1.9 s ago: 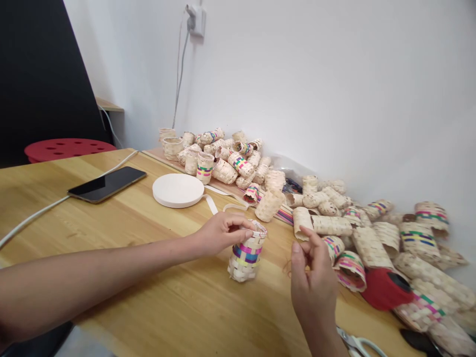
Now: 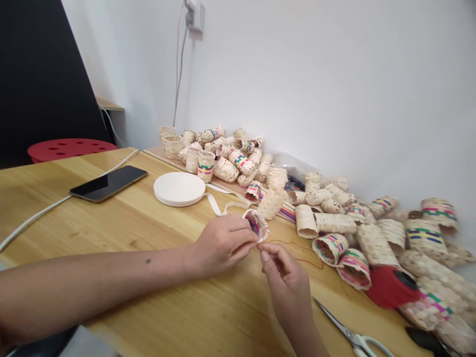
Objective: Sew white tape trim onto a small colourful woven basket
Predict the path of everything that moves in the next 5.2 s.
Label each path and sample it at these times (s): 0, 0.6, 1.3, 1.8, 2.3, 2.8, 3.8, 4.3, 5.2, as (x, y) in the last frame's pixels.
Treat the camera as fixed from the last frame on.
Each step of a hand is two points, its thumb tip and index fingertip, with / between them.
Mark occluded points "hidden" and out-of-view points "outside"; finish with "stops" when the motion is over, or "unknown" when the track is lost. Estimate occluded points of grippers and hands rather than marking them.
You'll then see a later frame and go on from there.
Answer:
small colourful woven basket: (253, 227) (253, 227) (255, 227) (257, 232) (264, 259) (229, 278) stops
needle with red thread: (259, 248) (260, 248) (260, 249) (262, 243) (314, 273) outside (334, 223) (265, 265) (262, 229)
left hand: (256, 241)/(257, 245) (259, 248)/(263, 246) (257, 243)/(261, 244) (261, 254)/(261, 254) (263, 278)/(266, 285) (247, 258)/(248, 262) stops
right hand: (264, 253)/(257, 250) (262, 249)/(258, 255) (261, 250)/(260, 258) (271, 251)/(265, 245) (346, 238)/(340, 247) (474, 223)/(455, 231) (331, 224)/(334, 230) (269, 267)/(264, 271) (267, 230)/(263, 237)

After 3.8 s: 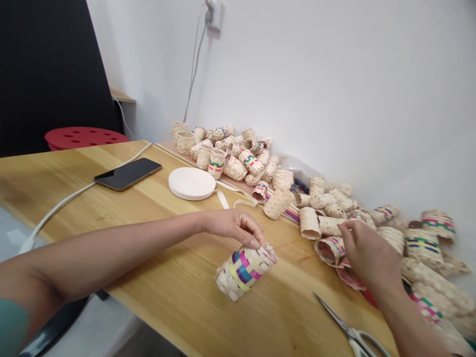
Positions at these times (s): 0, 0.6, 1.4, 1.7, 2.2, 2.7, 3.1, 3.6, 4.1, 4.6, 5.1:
small colourful woven basket: (244, 270) (244, 270) (242, 268) (240, 264) (244, 274) (247, 268) (244, 271) (244, 277) (256, 210) (252, 220) (257, 237)
needle with red thread: (338, 226) (276, 259) (273, 226) (271, 248) (269, 243) (282, 247) (274, 249) (294, 229) (278, 243) (278, 238) (274, 234)
left hand: (262, 252)/(262, 257) (262, 253)/(263, 258) (263, 252)/(263, 256) (261, 246)/(262, 251) (264, 257)/(266, 263) (263, 249)/(265, 254) (263, 252)/(264, 257) (267, 261)/(267, 266) (258, 219)/(261, 216) (260, 218)/(263, 222) (266, 225)/(274, 223)
right hand: (336, 227)/(338, 233) (280, 261)/(273, 264) (279, 227)/(274, 234) (273, 251)/(271, 248) (271, 239)/(269, 248) (281, 235)/(270, 241) (272, 245)/(274, 257) (296, 226)/(294, 233) (283, 242)/(280, 251) (281, 240)/(277, 233) (275, 235)/(271, 235)

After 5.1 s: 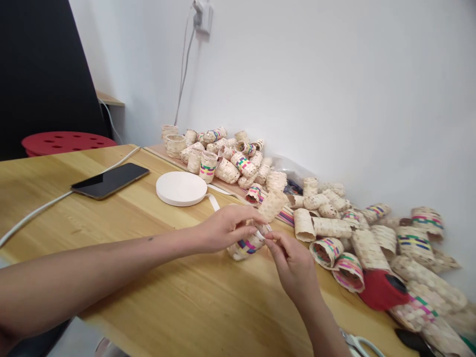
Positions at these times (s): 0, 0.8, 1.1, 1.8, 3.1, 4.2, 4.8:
small colourful woven basket: (248, 243) (246, 243) (245, 245) (247, 241) (249, 229) (250, 217) (253, 226)
needle with red thread: (267, 239) (263, 239) (260, 241) (276, 233) (259, 233) (266, 230) (264, 236)
left hand: (258, 230)/(266, 227) (252, 230)/(251, 236) (252, 232)/(251, 239) (256, 232)/(260, 235) (255, 230)/(254, 235) (256, 238)/(254, 239) (261, 252)/(259, 249)
right hand: (268, 240)/(264, 241) (267, 242)/(263, 243) (262, 244)/(259, 239) (277, 234)/(273, 222) (264, 240)/(257, 238) (268, 236)/(265, 233) (269, 237)/(266, 245)

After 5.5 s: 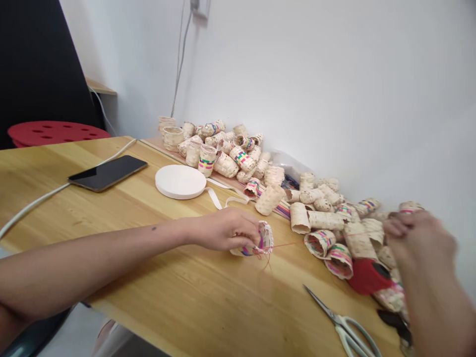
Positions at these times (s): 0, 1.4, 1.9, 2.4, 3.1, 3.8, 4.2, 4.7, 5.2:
small colourful woven basket: (254, 241) (253, 250) (251, 250) (251, 242) (247, 230) (248, 230) (255, 219) (258, 220) (258, 223)
needle with red thread: (384, 225) (389, 203) (402, 193) (343, 211) (261, 236) (262, 233) (260, 234) (262, 238) (262, 240)
left hand: (257, 245)/(255, 255) (258, 251)/(256, 260) (259, 252)/(255, 261) (260, 242)/(259, 249) (252, 221)/(257, 223) (254, 223)/(256, 228) (259, 226)/(257, 230) (261, 236)/(258, 238) (258, 239)/(257, 238)
right hand: (411, 195)/(416, 218) (395, 210)/(397, 209) (414, 197)/(415, 195) unknown

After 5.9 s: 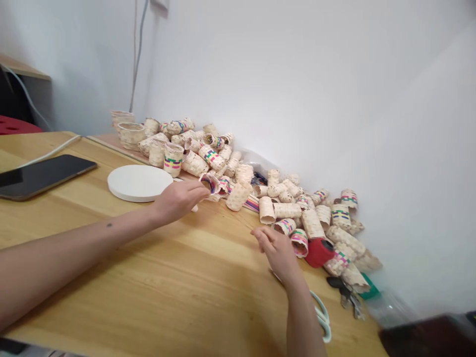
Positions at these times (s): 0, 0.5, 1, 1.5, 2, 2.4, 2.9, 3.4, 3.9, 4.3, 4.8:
small colourful woven basket: (207, 187) (218, 203) (219, 209) (220, 210) (223, 217) (223, 217) (228, 226) (215, 247) (211, 251) stops
needle with red thread: (234, 216) (239, 230) (240, 233) (241, 232) (241, 233) (226, 229) (258, 190) (325, 206) (231, 246) (276, 199) (275, 202)
white-handled scissors: (314, 302) (314, 302) (296, 293) (309, 301) (291, 267) (298, 268) stops
left hand: (208, 196)/(209, 198) (214, 210)/(215, 215) (213, 217)/(216, 222) (211, 216)/(214, 223) (218, 225)/(220, 229) (222, 233)/(222, 236) (226, 239)/(227, 246) (223, 238)/(220, 245) (223, 243)/(221, 250) (222, 247)/(221, 252) (219, 248)/(220, 254)
right hand: (256, 229)/(249, 238) (319, 255)/(314, 243) (312, 325)/(306, 309) (321, 330)/(319, 314) (290, 278)/(291, 272) (228, 229)/(226, 236) (263, 182)/(261, 190) (319, 192)/(313, 194) (229, 242)/(232, 249) (276, 199)/(279, 207) (276, 203)/(279, 209)

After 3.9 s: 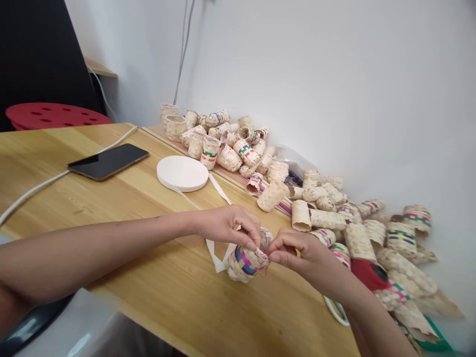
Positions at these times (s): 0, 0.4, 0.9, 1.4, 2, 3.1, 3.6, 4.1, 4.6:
small colourful woven basket: (248, 258) (249, 260) (249, 261) (248, 261) (250, 239) (273, 229) (262, 243) (257, 251) (254, 248)
needle with red thread: (269, 255) (321, 208) (314, 210) (339, 208) (272, 234) (305, 252) (288, 234) (286, 235) (282, 236)
white tape strip: (219, 264) (219, 264) (219, 264) (219, 264) (219, 264) (227, 181) (222, 179) stops
left hand: (262, 252)/(258, 257) (260, 256)/(258, 260) (258, 257)/(257, 262) (259, 259)/(257, 264) (263, 236)/(265, 235) (239, 180)/(247, 180) (270, 247)/(272, 249) (258, 253)/(262, 253) (261, 248)/(257, 252)
right hand: (267, 251)/(268, 257) (321, 208)/(322, 217) (317, 211)/(318, 218) (338, 208)/(342, 218) (277, 234)/(273, 229) (292, 239)/(288, 237) (277, 249)/(273, 251) (277, 256)/(269, 260) (275, 255)/(267, 259)

